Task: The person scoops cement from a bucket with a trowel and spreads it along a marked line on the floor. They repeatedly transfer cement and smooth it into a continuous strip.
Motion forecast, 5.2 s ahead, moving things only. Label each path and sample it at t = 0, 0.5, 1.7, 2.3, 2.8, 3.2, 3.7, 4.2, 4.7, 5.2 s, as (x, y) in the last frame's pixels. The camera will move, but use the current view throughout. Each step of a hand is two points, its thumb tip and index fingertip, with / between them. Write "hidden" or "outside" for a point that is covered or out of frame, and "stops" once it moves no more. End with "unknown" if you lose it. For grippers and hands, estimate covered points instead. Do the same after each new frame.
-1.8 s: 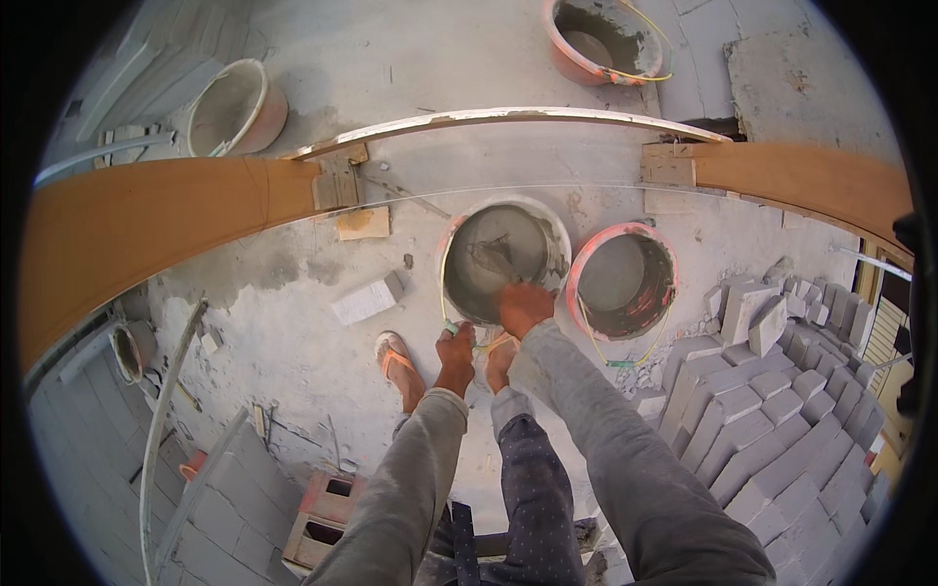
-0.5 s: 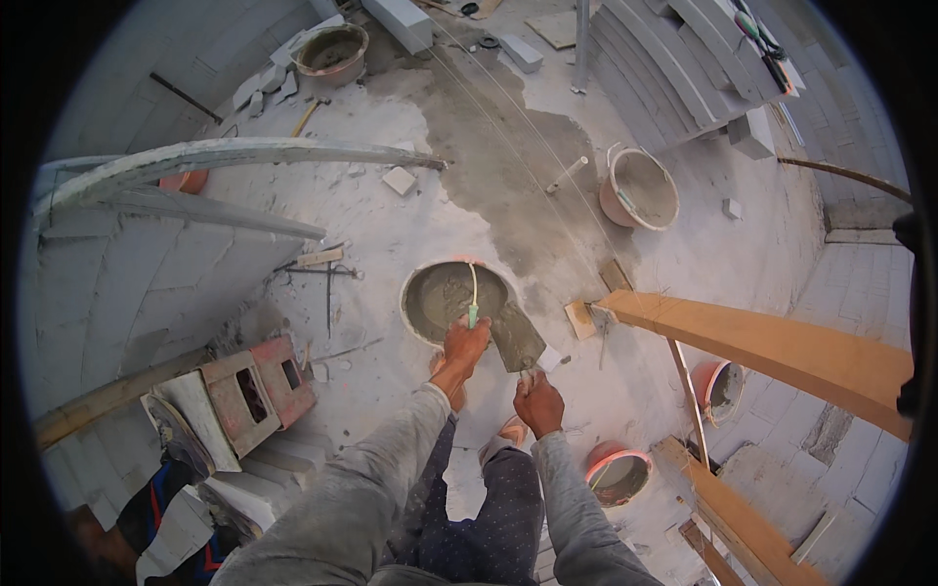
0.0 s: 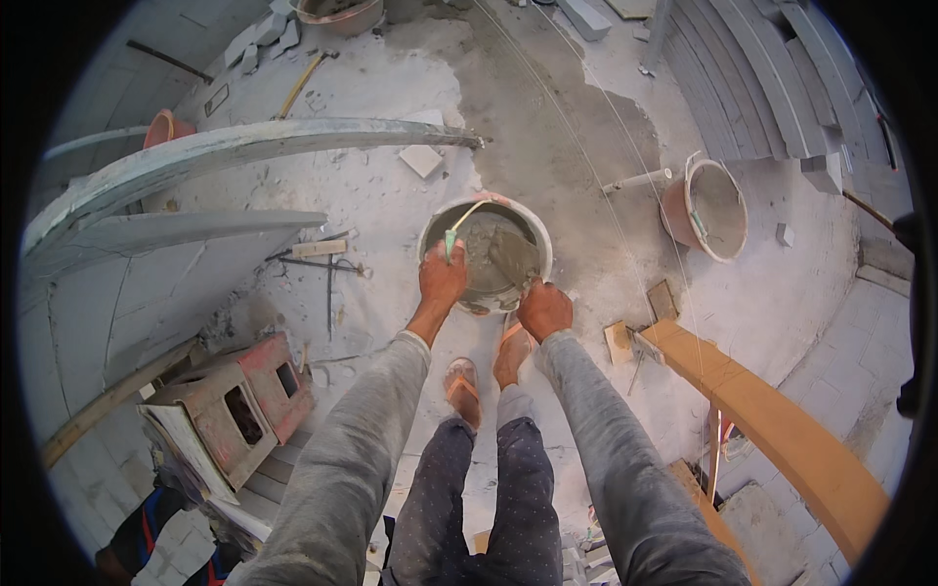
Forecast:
metal trowel: (514, 261) (484, 273) (587, 243) (594, 241) (592, 315) (506, 260) (484, 275) (567, 292) (621, 291) (595, 269)
left hand: (455, 250)/(445, 252) outside/(479, 570) (394, 461)/(374, 422) (395, 446)/(384, 411) (400, 448)/(384, 416) (401, 451)/(384, 421) (400, 452)/(383, 422) (395, 446)/(381, 416) (392, 442)/(377, 410) (392, 444)/(376, 410)
right hand: (526, 298)/(534, 291) (501, 299)/(506, 291) (576, 276)/(586, 266) (566, 263)/(576, 267) (568, 330)/(572, 335) (503, 317)/(513, 305) (483, 310)/(489, 306) (560, 340)/(567, 332) (599, 333)/(605, 331) (571, 289)/(571, 293)

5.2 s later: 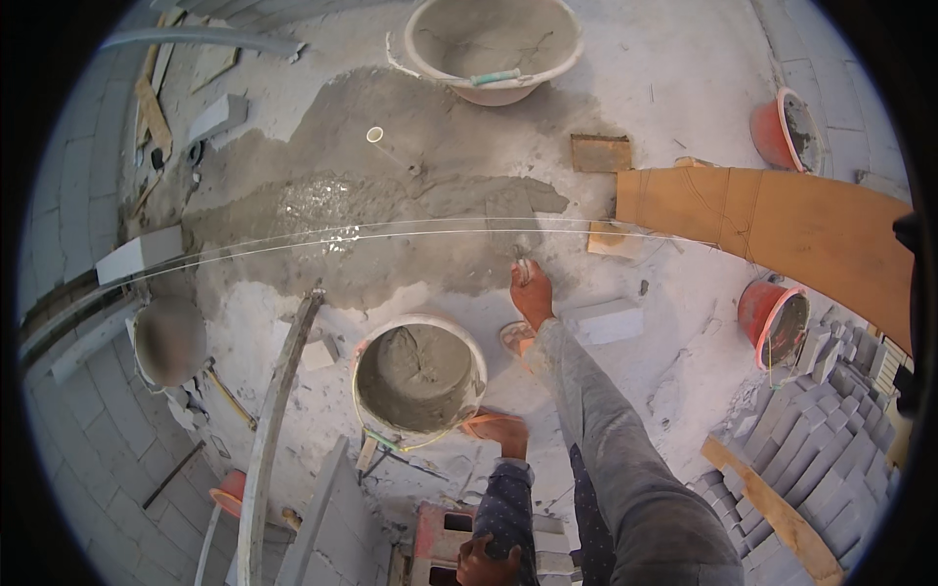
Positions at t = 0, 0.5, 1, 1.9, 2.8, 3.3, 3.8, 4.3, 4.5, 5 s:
metal trowel: (511, 220) (554, 216) (577, 215) (476, 219) (483, 216) (552, 225) (463, 355) (438, 357) (468, 368) (513, 377)
pale-rimmed bucket of smooth wet cement: (419, 375) (419, 375) (419, 375) (419, 375) (419, 375) (419, 375) (419, 375) (419, 375) (422, 372) (415, 402)
left hand: (519, 551)/(490, 539) (520, 551)/(492, 539) (524, 551)/(496, 539) (538, 549)/(508, 538) (540, 548)/(511, 536) (537, 547)/(510, 537) (543, 543)/(518, 533) (542, 504)/(504, 494) (456, 425)/(431, 427) (454, 434)/(459, 432)
right hand: (518, 266)/(525, 262) (543, 253)/(543, 257) (565, 246)/(569, 253) (485, 248)/(496, 249) (495, 246)/(510, 246) (562, 256)/(571, 267) (513, 386)/(514, 372) (497, 387)/(495, 368) (521, 408)/(525, 388) (580, 427)/(584, 409)

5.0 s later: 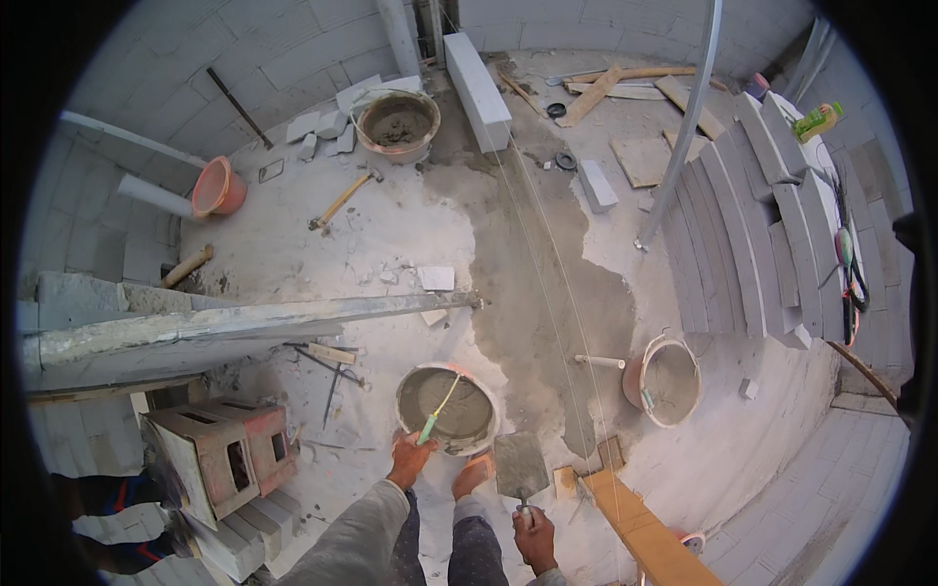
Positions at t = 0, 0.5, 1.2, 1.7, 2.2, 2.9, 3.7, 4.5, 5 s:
metal trowel: (520, 469) (566, 483) (525, 291) (476, 268) (472, 268) (478, 205) (440, 237) (502, 247) (509, 189)
pale-rimmed bucket of smooth wet cement: (447, 409) (404, 430) (404, 418) stops
pink bucket of thick lumpy mortar: (397, 125) (397, 125) (397, 125) (398, 127) (402, 153) (426, 222) stops
left hand: (431, 442)/(432, 444) (395, 451)/(387, 453) (455, 303)/(456, 297) (391, 151)/(387, 168) (411, 191)/(414, 191) (498, 291)/(487, 293) (493, 399)/(472, 385) (467, 411)/(449, 392) (452, 410)/(437, 394)
right hand: (514, 514)/(520, 511) (562, 530)/(562, 530) (523, 353)/(523, 354) (477, 301)/(474, 304) (474, 299)/(475, 303) (497, 234)/(500, 229) (456, 246)/(462, 257) (509, 276)/(503, 279) (500, 218)/(509, 214)

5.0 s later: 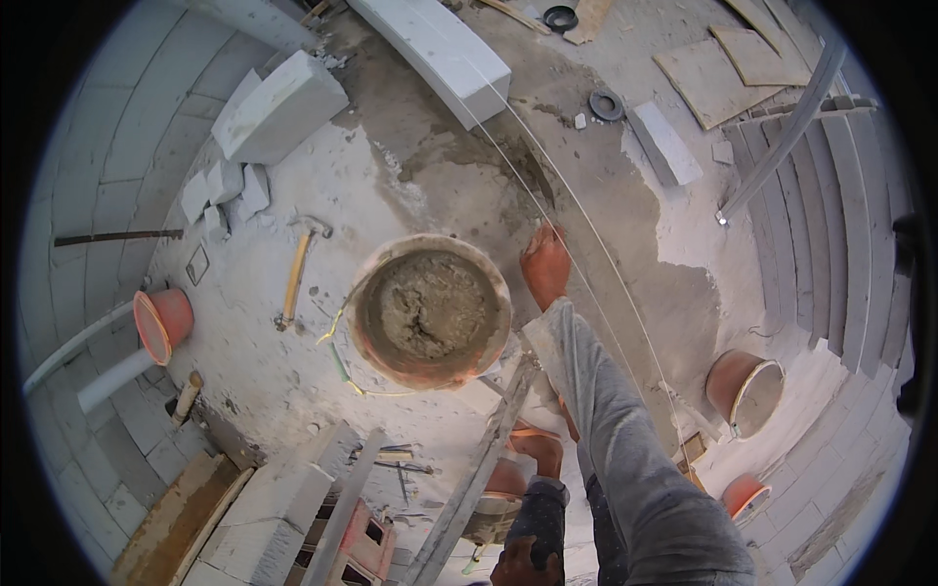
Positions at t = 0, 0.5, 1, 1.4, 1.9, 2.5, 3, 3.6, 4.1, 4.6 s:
metal trowel: (533, 183) (522, 187) (566, 220) (574, 237) (507, 304) (456, 304) (455, 324) (691, 263) (596, 242) (645, 277)
left hand: (552, 558)/(531, 538) (553, 559)/(531, 539) (554, 559)/(534, 540) (560, 554)/(538, 535) (574, 553)/(549, 535) (585, 550)/(558, 537) (580, 552)/(553, 537) (572, 550)/(546, 533) stops
right hand: (534, 241)/(545, 225) (520, 225)/(518, 235) (555, 280)/(568, 271) (566, 296)/(579, 284) (545, 357)/(551, 353) (481, 344)/(487, 338) (490, 350)/(493, 347) (728, 367)/(721, 340) (621, 289)/(618, 273) (650, 296)/(652, 276)

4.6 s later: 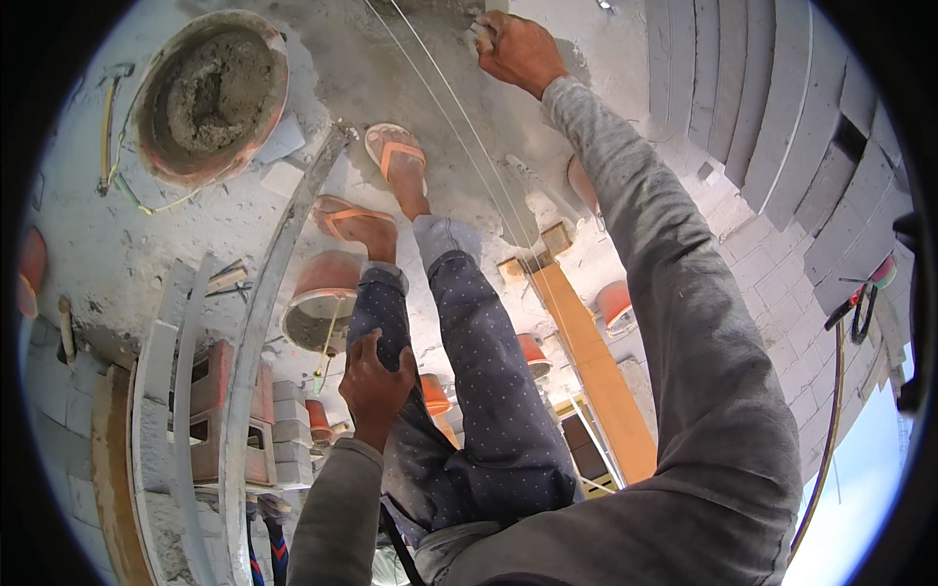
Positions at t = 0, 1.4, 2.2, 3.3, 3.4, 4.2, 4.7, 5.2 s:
metal trowel: (475, 21) (427, 24) (416, 19) (441, 52) (443, 55) (431, 36) (463, 14) (455, 36)
right hand: (481, 40)/(487, 21) (454, 64)/(465, 56) (438, 57)/(449, 49) (456, 83)/(466, 75) (460, 90)/(470, 82) (453, 77)/(466, 70) (457, 76)/(470, 70) (463, 86)/(472, 80)

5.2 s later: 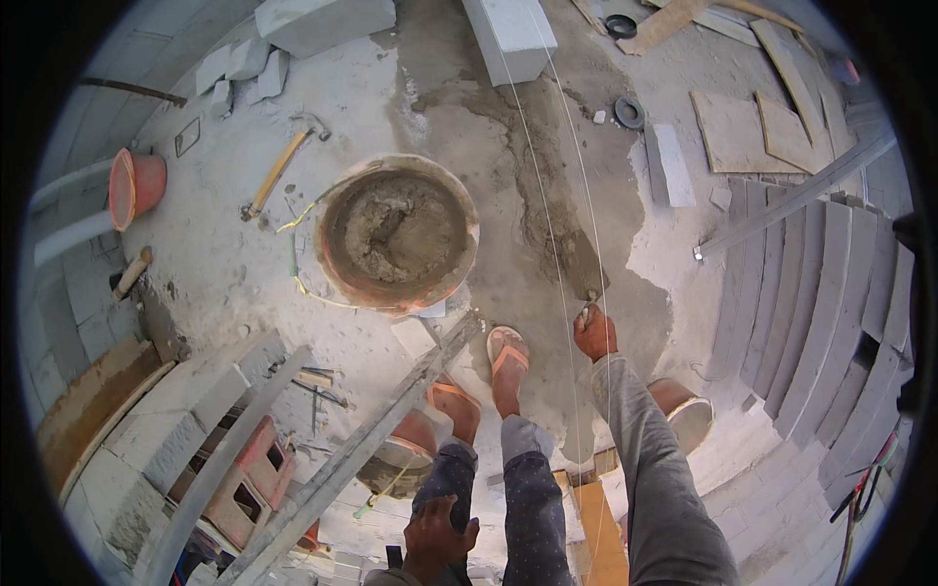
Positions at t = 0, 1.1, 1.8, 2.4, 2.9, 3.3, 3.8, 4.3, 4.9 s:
metal trowel: (583, 268) (602, 243) (412, 195) (401, 246) (474, 307) (558, 306) (551, 291) (560, 308) (536, 393)
pink bucket of thick lumpy mortar: (396, 234) (396, 234) (396, 234) (396, 234) (396, 234) (396, 234) (396, 234) (390, 226) (427, 229)
left hand: (473, 522)/(453, 499) (480, 524)/(458, 501) (483, 526)/(459, 505) (482, 531)/(458, 507) (476, 528)/(455, 506) (488, 536)/(468, 512) (486, 458)/(473, 434) (368, 272)/(377, 282) (385, 267)/(388, 268)
right hand: (578, 315)/(585, 312) (602, 297)/(611, 298) (443, 235)/(448, 231) (421, 269)/(431, 283) (496, 368)/(492, 372) (545, 350)/(554, 341) (534, 323)/(529, 333) (540, 336)/(534, 345) (525, 426)/(524, 431)

